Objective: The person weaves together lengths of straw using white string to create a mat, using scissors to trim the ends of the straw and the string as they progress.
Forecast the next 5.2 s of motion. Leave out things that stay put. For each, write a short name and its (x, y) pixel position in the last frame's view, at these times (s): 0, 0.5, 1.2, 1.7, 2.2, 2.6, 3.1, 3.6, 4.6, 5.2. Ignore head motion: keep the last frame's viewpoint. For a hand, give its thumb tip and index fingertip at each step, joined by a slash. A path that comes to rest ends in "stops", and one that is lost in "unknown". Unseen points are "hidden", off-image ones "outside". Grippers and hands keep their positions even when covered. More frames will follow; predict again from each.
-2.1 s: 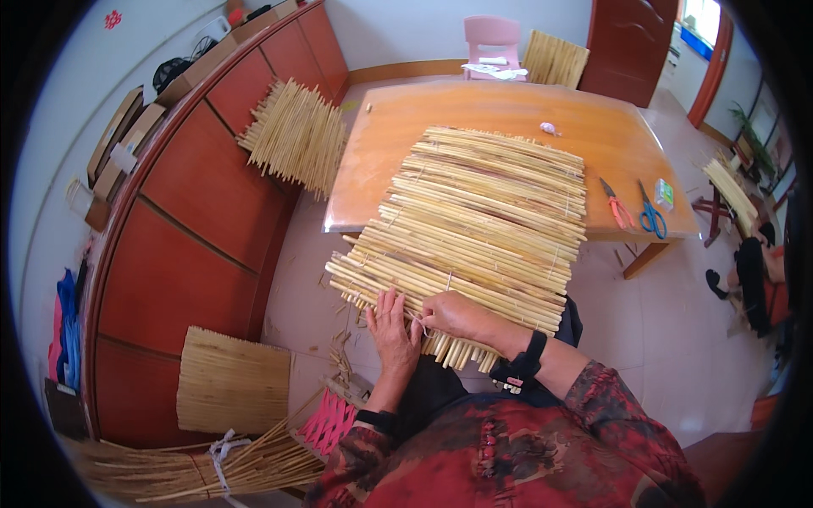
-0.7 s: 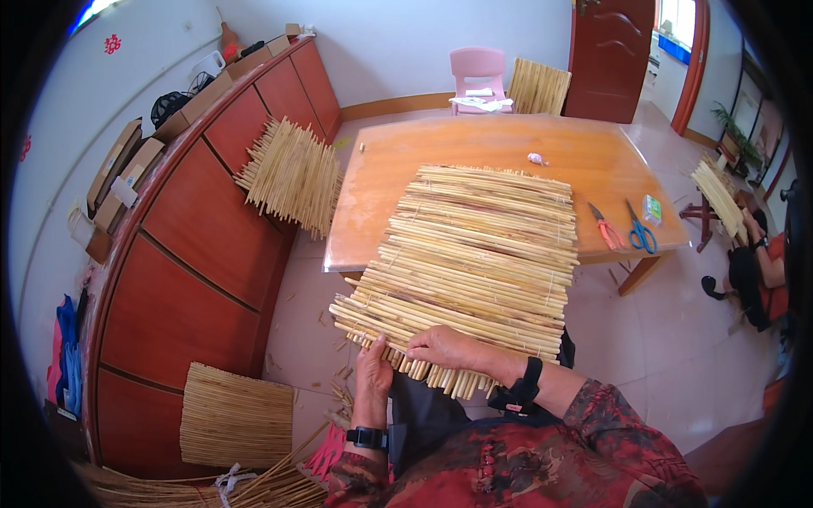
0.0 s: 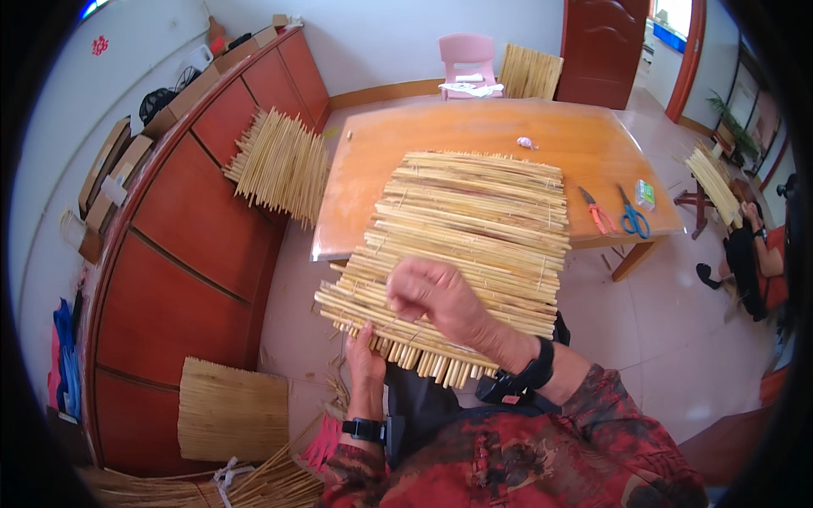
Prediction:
white string with needle: hidden (380, 366) (379, 347) (482, 300) (480, 296) (480, 280) (477, 261) (414, 313) (393, 326) (391, 330)
left hand: (368, 318)/(364, 308) (380, 317)/(379, 311) (382, 317)/(381, 313) (376, 320)/(376, 314) (368, 328)/(372, 320) (390, 352)/(391, 349) (387, 361)/(367, 347) (448, 345)/(451, 330) (413, 336)/(428, 334) (381, 353)/(384, 348)
right hand: (410, 264)/(403, 284) (386, 329)/(385, 347) (384, 353)/(383, 366) (568, 272)/(564, 279) (588, 253)/(588, 248) (594, 212)/(595, 209) (582, 170)/(584, 171) (456, 326)/(457, 318) (420, 327)/(414, 322) (410, 327)/(405, 323)

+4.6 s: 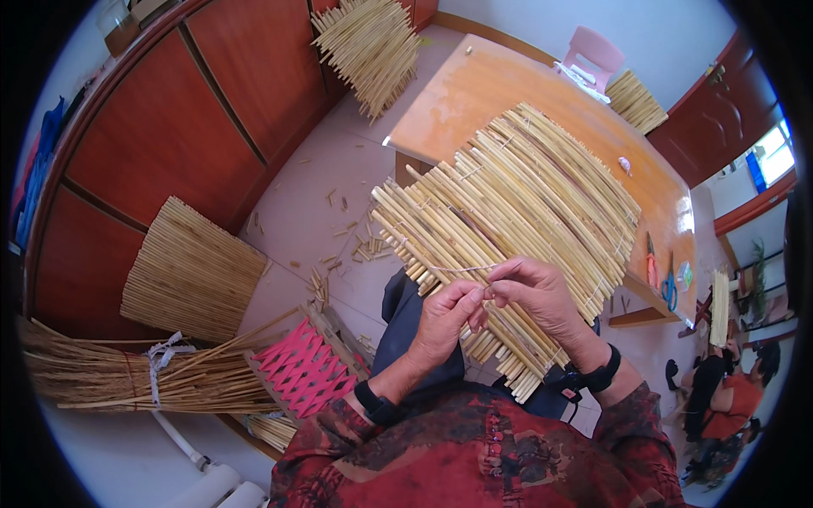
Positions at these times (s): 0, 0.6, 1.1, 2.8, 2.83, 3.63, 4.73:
white string with needle: (460, 269) (439, 270) (442, 271) (440, 274) (440, 274) (443, 276) (446, 280)
left hand: (477, 291)/(490, 295) (412, 288)/(413, 284) (420, 274)/(417, 272) (447, 283)/(440, 268) stops
right hand: (495, 286)/(488, 277) (463, 276)/(458, 269) (467, 275)/(459, 266) (461, 281)/(454, 272) (461, 281)/(454, 271) (463, 278)/(453, 269) (457, 274)/(460, 273)

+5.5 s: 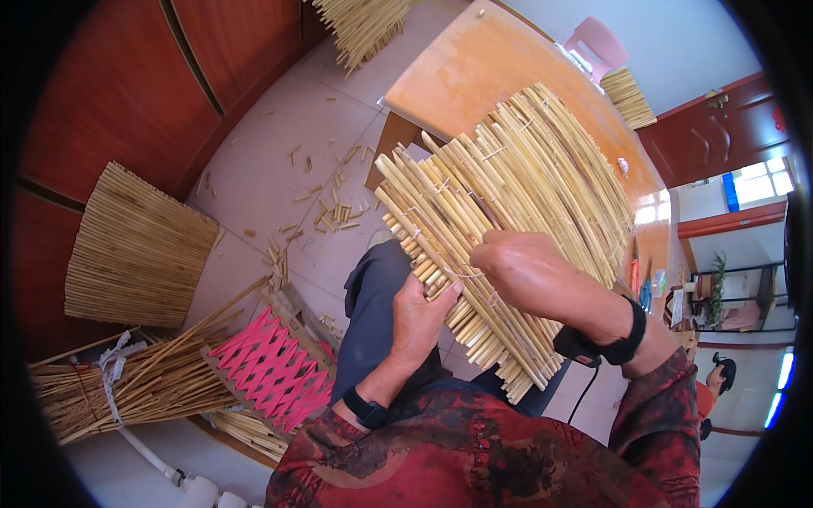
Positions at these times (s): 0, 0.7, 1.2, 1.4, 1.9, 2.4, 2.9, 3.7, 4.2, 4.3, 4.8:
white string with needle: (465, 274) (473, 282) (460, 277) (460, 278) (459, 279) (456, 278) hidden hidden (522, 276) stops
left hand: (456, 283)/(445, 268) (454, 285)/(442, 268) (454, 286)/(442, 267) (454, 287)/(439, 267) (454, 281)/(443, 267) (457, 280)/(448, 266) (459, 281)/(448, 269) (455, 283)/(441, 285) (452, 280)/(440, 275) (453, 278)/(442, 266) (453, 274)/(442, 254)
right hand: (485, 271)/(483, 267) (477, 278)/(468, 270) (477, 278)/(471, 273) (470, 282)/(468, 279) (478, 277)/(479, 272) (477, 276)/(479, 269) (477, 278)/(478, 270) (466, 273)/(464, 254) (449, 267)/(445, 226) (464, 257)/(460, 219) (528, 299)/(542, 272)

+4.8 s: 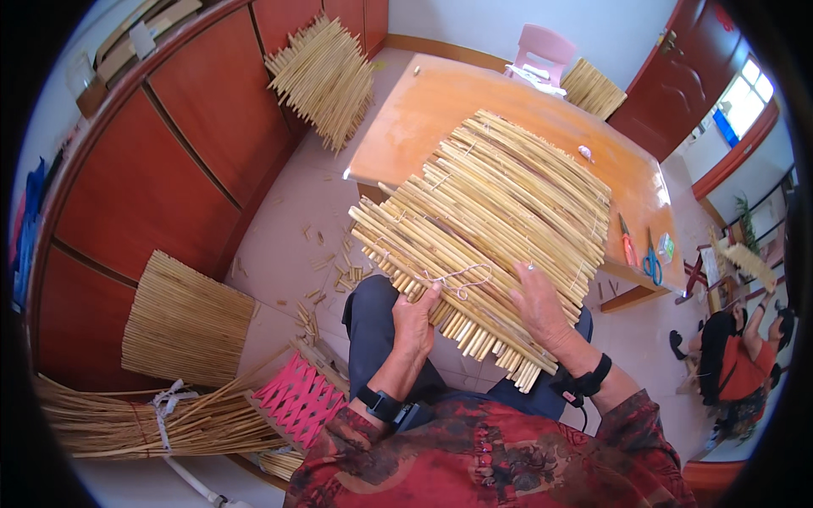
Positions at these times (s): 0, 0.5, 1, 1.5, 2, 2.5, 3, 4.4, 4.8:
large woven straw mat: (490, 234) (464, 159) (486, 229) (473, 251) (463, 249) stops
orange-handled pliers: (628, 240) (628, 240) (628, 240) (628, 240) (628, 240) (628, 240) (612, 253) (524, 391) (515, 391)
left hand: (437, 286)/(427, 274) (499, 297)/(487, 265) (485, 348)/(500, 334) (469, 359)/(481, 348) (452, 355)/(464, 342) (419, 385)/(420, 379) (419, 382)/(418, 380) (499, 402)/(506, 393) (499, 388)/(502, 392)
right hand: (513, 293)/(519, 265) (532, 277)/(537, 242) (563, 319)/(548, 295) (543, 356)/(535, 335) (570, 342)/(560, 332) (585, 315)/(582, 307) (607, 269)/(615, 264) (523, 386)/(527, 379) (513, 387)/(520, 377)

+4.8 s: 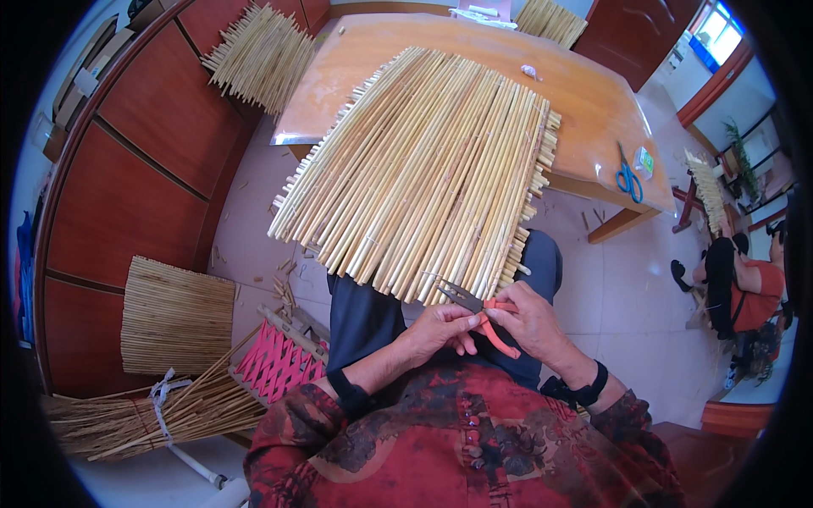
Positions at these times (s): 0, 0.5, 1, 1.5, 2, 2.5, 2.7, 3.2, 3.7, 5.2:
orange-handled pliers: (480, 309) (474, 304) (472, 305) (471, 302) (472, 302) (476, 305) (474, 305) (471, 304) (468, 295) (568, 159)
left hand: (475, 318)/(483, 324) (470, 312)/(479, 319) (467, 312)/(480, 318) (471, 316)/(481, 318) (474, 315)/(482, 317) (474, 315)/(484, 320) (471, 309)/(483, 317) (467, 312)/(481, 318) (414, 287)/(427, 289) (387, 278)/(399, 271)
right hand: (494, 314)/(502, 302) (483, 330)/(492, 299) (483, 335)/(492, 301) (482, 332)/(492, 297) (481, 335)/(493, 297) (484, 341)/(495, 299) (483, 341)/(493, 299) (484, 326)/(490, 298) (479, 307)/(485, 291) (562, 173)/(571, 178)

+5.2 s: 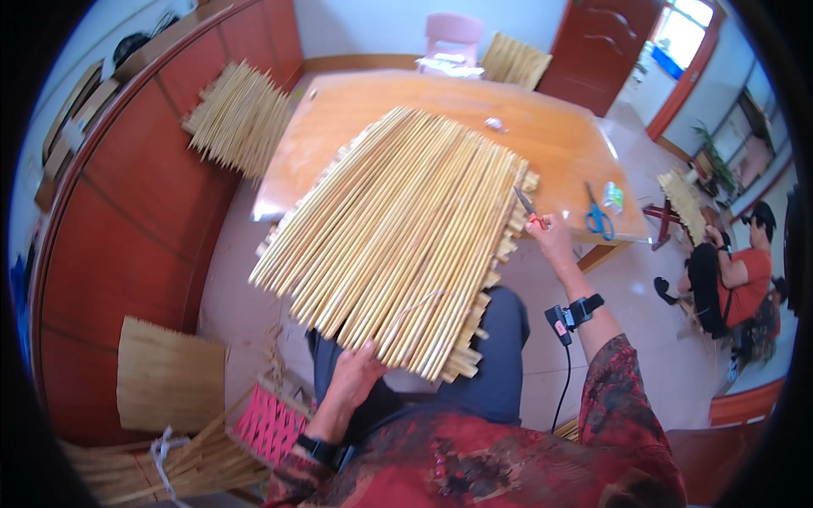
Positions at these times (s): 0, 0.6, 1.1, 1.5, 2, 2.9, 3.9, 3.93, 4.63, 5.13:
large woven straw mat: (400, 235) (396, 244) (379, 250) (376, 250) (377, 246) (377, 247) (395, 250) (395, 250) (393, 246) (385, 250)
orange-handled pliers: (533, 213) (563, 208) (556, 213) stops
white string with needle: (417, 306) (417, 306) (397, 323) (395, 354) (364, 326) (310, 355) (482, 348) (483, 348) (510, 325) (493, 280)
left hand: (366, 352)/(378, 343) (375, 358)/(380, 354) (384, 356)/(386, 346) (392, 357)/(391, 338) (392, 355)/(389, 334) (391, 352)/(393, 337) (388, 374)/(393, 376) (389, 373)/(394, 375) (375, 359)/(382, 346) (382, 355)/(388, 340)
right hand: (529, 228)/(539, 230) (555, 215)/(566, 212) (409, 342)/(403, 335) (418, 361)/(422, 361) (421, 285)/(420, 299) (364, 345)/(371, 361) (583, 335)/(582, 332) (586, 335)/(585, 332) (636, 282)/(637, 286) (621, 189)/(621, 176)

